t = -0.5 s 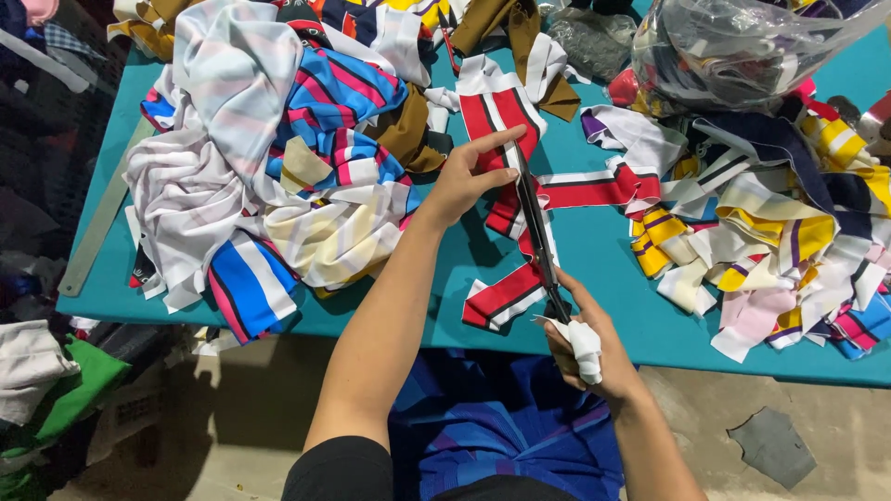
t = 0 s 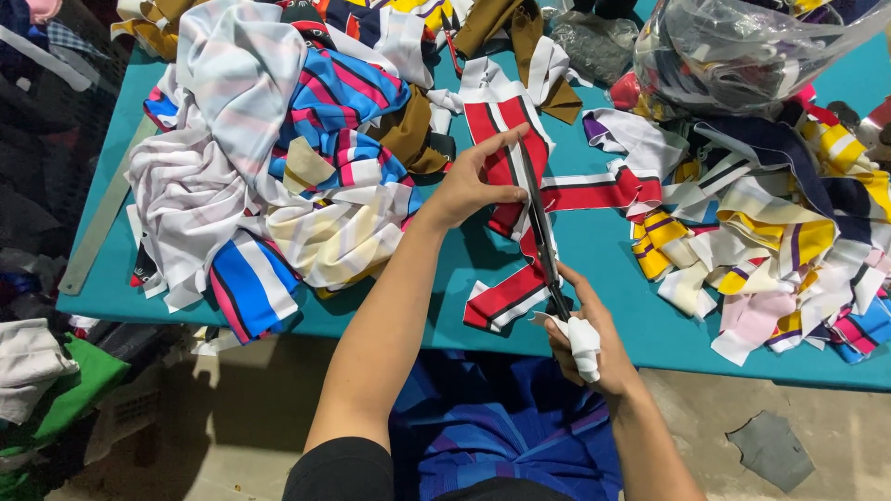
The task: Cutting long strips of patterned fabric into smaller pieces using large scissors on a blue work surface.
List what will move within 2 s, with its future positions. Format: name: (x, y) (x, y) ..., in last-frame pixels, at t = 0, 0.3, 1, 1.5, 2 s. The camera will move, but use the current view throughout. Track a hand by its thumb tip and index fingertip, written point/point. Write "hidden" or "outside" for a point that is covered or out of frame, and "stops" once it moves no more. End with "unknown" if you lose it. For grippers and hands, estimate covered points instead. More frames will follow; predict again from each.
left hand: (530, 201)/(527, 128) (532, 203)/(525, 130) (525, 172)/(525, 123) (531, 197)/(527, 126) (526, 176)/(528, 125)

